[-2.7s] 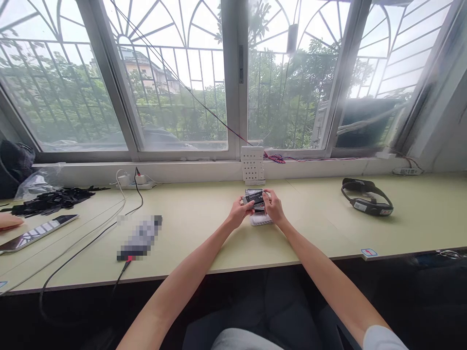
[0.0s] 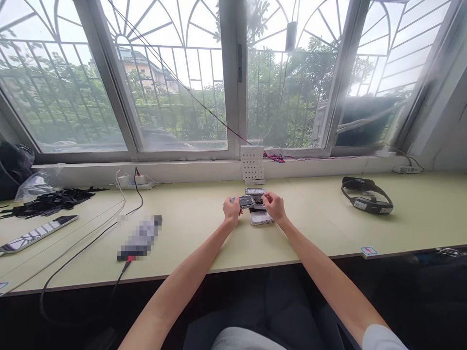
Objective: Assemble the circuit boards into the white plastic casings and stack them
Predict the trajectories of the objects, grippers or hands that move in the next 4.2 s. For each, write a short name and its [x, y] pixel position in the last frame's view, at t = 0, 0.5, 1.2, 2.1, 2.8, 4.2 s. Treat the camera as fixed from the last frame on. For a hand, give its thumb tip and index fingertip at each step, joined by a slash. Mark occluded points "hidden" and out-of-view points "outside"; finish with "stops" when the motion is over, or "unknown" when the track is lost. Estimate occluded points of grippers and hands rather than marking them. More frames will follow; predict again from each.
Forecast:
left hand: [240, 197]/[237, 200] [233, 194]/[232, 198] [238, 205]/[232, 204] [239, 206]/[237, 205] [245, 202]/[246, 205] [247, 205]/[248, 208]
right hand: [263, 196]/[262, 200] [257, 205]/[257, 204] [257, 206]/[257, 204] [260, 201]/[261, 191] [260, 201]/[261, 193] [264, 200]/[259, 194]

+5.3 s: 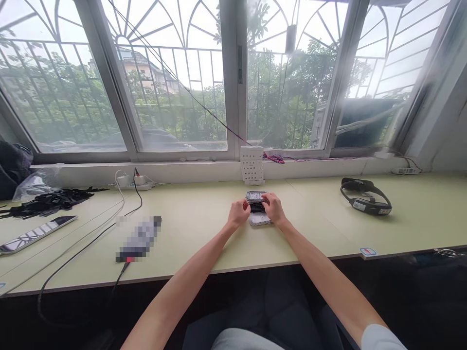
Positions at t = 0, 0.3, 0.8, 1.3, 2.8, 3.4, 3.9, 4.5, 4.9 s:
silver-white plastic phone casing: [255, 196] [255, 196] [253, 197] [252, 198] [235, 195] [236, 200] stops
left hand: [248, 207]/[249, 210] [248, 207]/[249, 210] [249, 207]/[250, 210] [250, 203]/[248, 205] [245, 193]/[234, 190] [238, 193]/[233, 198] [234, 197]/[234, 198] [224, 195]/[236, 194] [227, 194]/[235, 194]
right hand: [265, 202]/[260, 198] [265, 202]/[260, 198] [263, 203]/[258, 199] [260, 201]/[256, 199] [260, 202]/[256, 202] [253, 210]/[255, 205] [255, 211]/[253, 206] [260, 207]/[253, 204] [261, 204]/[254, 201]

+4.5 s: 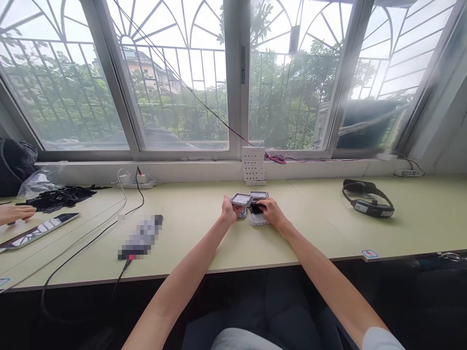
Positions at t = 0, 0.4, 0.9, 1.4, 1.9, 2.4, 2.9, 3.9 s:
silver-white plastic phone casing: [240, 199] [240, 199] [243, 203] [247, 206] [250, 210] stops
black circuit board: [256, 208] [258, 204] [258, 197] [256, 199] [254, 205] [255, 205] [256, 203] [254, 208]
left hand: [225, 195]/[237, 194] [228, 194]/[237, 193] [237, 195]/[236, 196] [244, 197]/[242, 198] [252, 198]/[250, 201] [254, 199]/[251, 200] [254, 199]/[250, 199] [253, 198]/[256, 201]
right hand: [261, 207]/[254, 204] [262, 204]/[256, 201] [261, 198]/[257, 196] [261, 200]/[254, 198] [261, 202]/[252, 200] [263, 204]/[254, 198] [264, 199]/[258, 195] [257, 201]/[255, 200]

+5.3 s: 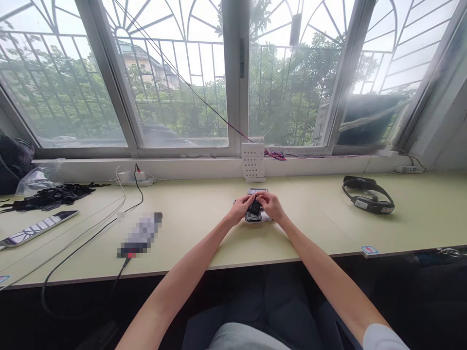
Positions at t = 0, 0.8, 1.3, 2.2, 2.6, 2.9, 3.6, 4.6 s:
left hand: [256, 195]/[259, 198] [257, 197]/[258, 199] [255, 196]/[256, 198] [254, 195]/[255, 197] [252, 193]/[252, 195] [250, 190]/[249, 192] [247, 188]/[250, 190] [253, 196]/[251, 189]
right hand: [257, 198]/[254, 197] [256, 198]/[253, 197] [254, 200]/[251, 198] [251, 204]/[252, 196] [251, 203]/[253, 195] [252, 200]/[255, 193] [249, 205]/[251, 196] [253, 201]/[255, 197]

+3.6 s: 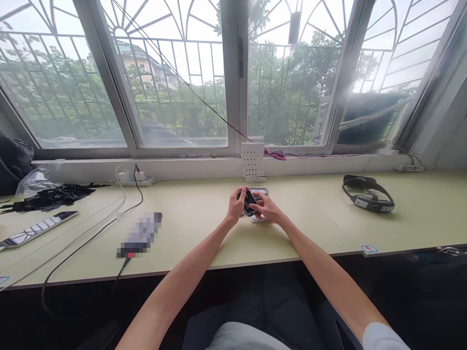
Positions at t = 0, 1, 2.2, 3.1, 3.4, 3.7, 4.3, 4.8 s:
silver-white plastic phone casing: [250, 203] [250, 202] [250, 208] [256, 201] [256, 200] [256, 200] [256, 197] [256, 195]
left hand: [246, 188]/[250, 190] [252, 196]/[251, 189] [256, 198]/[257, 195] [258, 198]/[258, 197] [259, 199]/[259, 200] [257, 196]/[256, 199] [251, 192]/[243, 198] [249, 194]/[243, 201]
right hand: [249, 205]/[251, 195] [252, 200]/[254, 197] [253, 199]/[249, 194] [264, 196]/[264, 189] [264, 196]/[265, 189] [266, 195]/[266, 189] [261, 195]/[266, 186] [259, 195]/[265, 184]

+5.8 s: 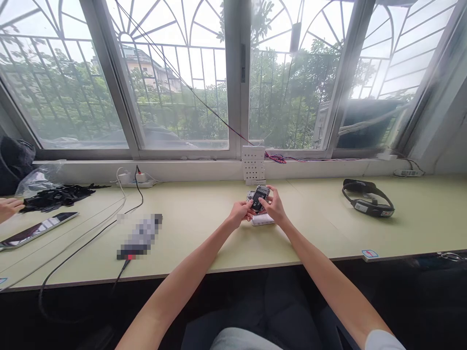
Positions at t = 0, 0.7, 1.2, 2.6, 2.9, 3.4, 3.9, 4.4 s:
left hand: [255, 199]/[252, 208] [259, 202]/[252, 208] [264, 205]/[258, 208] [264, 207]/[259, 209] [264, 205]/[258, 209] [262, 202]/[256, 207] [252, 193]/[248, 202] [253, 195]/[249, 202]

